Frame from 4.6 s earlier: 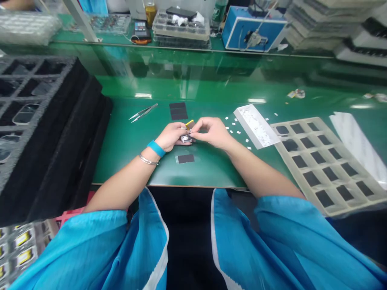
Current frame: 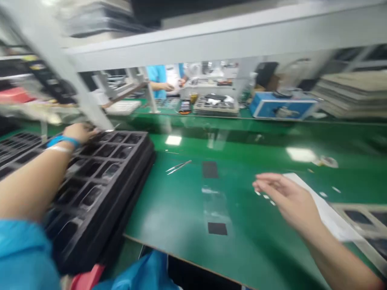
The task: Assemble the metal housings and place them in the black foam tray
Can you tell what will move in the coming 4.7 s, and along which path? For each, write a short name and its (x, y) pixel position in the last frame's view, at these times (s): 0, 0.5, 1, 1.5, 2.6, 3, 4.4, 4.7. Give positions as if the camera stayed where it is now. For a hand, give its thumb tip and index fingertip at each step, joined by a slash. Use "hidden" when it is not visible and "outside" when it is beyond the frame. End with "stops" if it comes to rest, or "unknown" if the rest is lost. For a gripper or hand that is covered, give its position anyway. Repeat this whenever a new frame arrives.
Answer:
metal housing with yellow battery: (328, 162) (328, 159) (316, 141) (231, 186) (227, 186) (226, 187) (228, 190) (230, 195)
right hand: (256, 182)/(256, 179) (328, 149)/(341, 156) (295, 144)/(306, 136) (229, 194)/(232, 190) (229, 190)/(226, 190) (226, 191)/(224, 191) (233, 190)/(231, 192) (234, 190)/(233, 191)

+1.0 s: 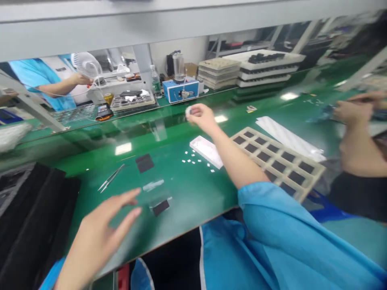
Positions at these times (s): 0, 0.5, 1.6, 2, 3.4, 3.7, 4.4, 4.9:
metal housing with yellow battery: (190, 113) (152, 170) (149, 172) (150, 173) (152, 173) (153, 176) (143, 172) (158, 181)
left hand: (133, 215)/(127, 194) (156, 176)/(152, 163) (157, 177)/(150, 166) (158, 176)/(151, 168) (153, 181)/(147, 167) (155, 184)/(151, 169) (142, 175)/(142, 165) (156, 182)/(159, 175)
right hand: (184, 119)/(189, 111) (154, 178)/(156, 173) (155, 174)/(154, 176) (156, 176)/(155, 177) (156, 173)/(155, 175) (154, 173)/(154, 174) (154, 178)/(155, 172) (156, 175)/(152, 171)

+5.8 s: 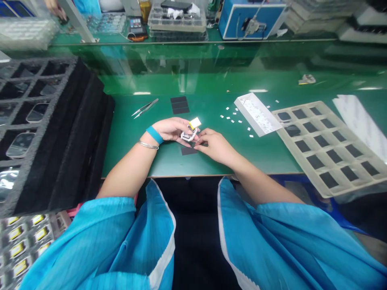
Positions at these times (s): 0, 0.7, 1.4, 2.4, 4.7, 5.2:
metal housing with yellow battery: (189, 135) (189, 126) (188, 124) (190, 124) hidden hidden
metal housing with yellow battery: (308, 80) (308, 80) (308, 80) (308, 80) (308, 80) (260, 71)
small black adhesive pad: hidden (205, 125) (190, 122) hidden hidden hidden
left hand: (193, 135)/(197, 132) (194, 127)/(196, 122) (191, 122)/(192, 119) (193, 123)/(198, 117) unknown
right hand: (194, 148)/(193, 148) (204, 124)/(208, 126) (189, 123)/(195, 120) (193, 116)/(191, 119) unknown

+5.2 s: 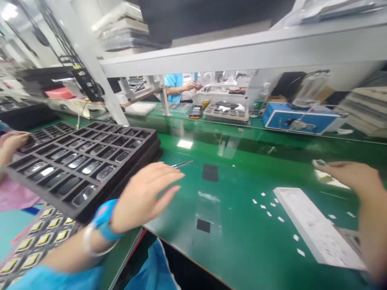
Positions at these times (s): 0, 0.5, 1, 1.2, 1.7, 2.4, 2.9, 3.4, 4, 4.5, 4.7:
metal housing with yellow battery: (319, 164) (225, 188) (226, 188) (226, 188) (226, 189) (219, 193) (220, 192) (214, 186) (222, 205) (215, 204) (207, 198)
left hand: (177, 187)/(189, 176) (221, 189)/(224, 172) (223, 196)/(222, 178) (223, 196)/(221, 179) (220, 187)/(221, 175) (221, 199)/(221, 181) (220, 197)/(221, 180) (211, 186)/(215, 173) (221, 199)/(225, 190) (223, 197)/(223, 193) (215, 191)/(216, 188)
right hand: (313, 161)/(333, 164) (219, 189)/(225, 183) (227, 191)/(221, 190) (226, 192)/(220, 191) (246, 191)/(241, 192) (226, 192)/(225, 191) (224, 191)/(224, 189) (216, 202)/(218, 191) (228, 193)/(227, 185) (223, 189)/(222, 182) (221, 196)/(221, 192)

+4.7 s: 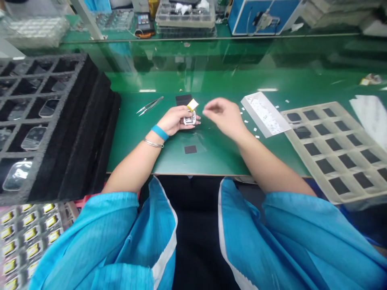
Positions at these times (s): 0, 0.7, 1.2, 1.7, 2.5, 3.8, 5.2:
metal housing with yellow battery: (189, 118) (185, 137) (190, 127) (190, 117) (193, 121) (193, 120) (193, 112)
small black adhesive pad: hidden hidden (200, 134) (203, 117) (196, 120) (195, 119) hidden
left hand: (194, 115)/(193, 113) (193, 137)/(196, 135) (195, 124)/(194, 119) (193, 114)/(193, 110) (198, 116)/(196, 114) (200, 116)/(195, 114) (201, 112)/(202, 106)
right hand: (200, 118)/(199, 115) (195, 147)/(195, 149) (200, 133)/(204, 134) (203, 114)/(209, 113) (196, 121)/(201, 117) (196, 121)/(199, 120) (194, 115)/(191, 116)

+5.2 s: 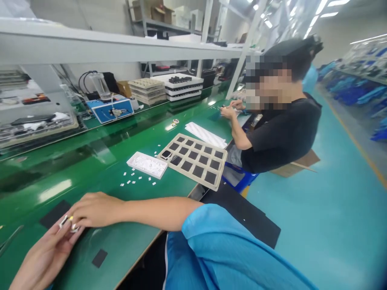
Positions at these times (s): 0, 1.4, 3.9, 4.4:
metal housing with yellow battery: (175, 122) hidden (114, 143) (86, 201)
right hand: (75, 224)/(74, 225) (88, 209)/(96, 201) (112, 142)/(116, 139) (85, 209)/(89, 192)

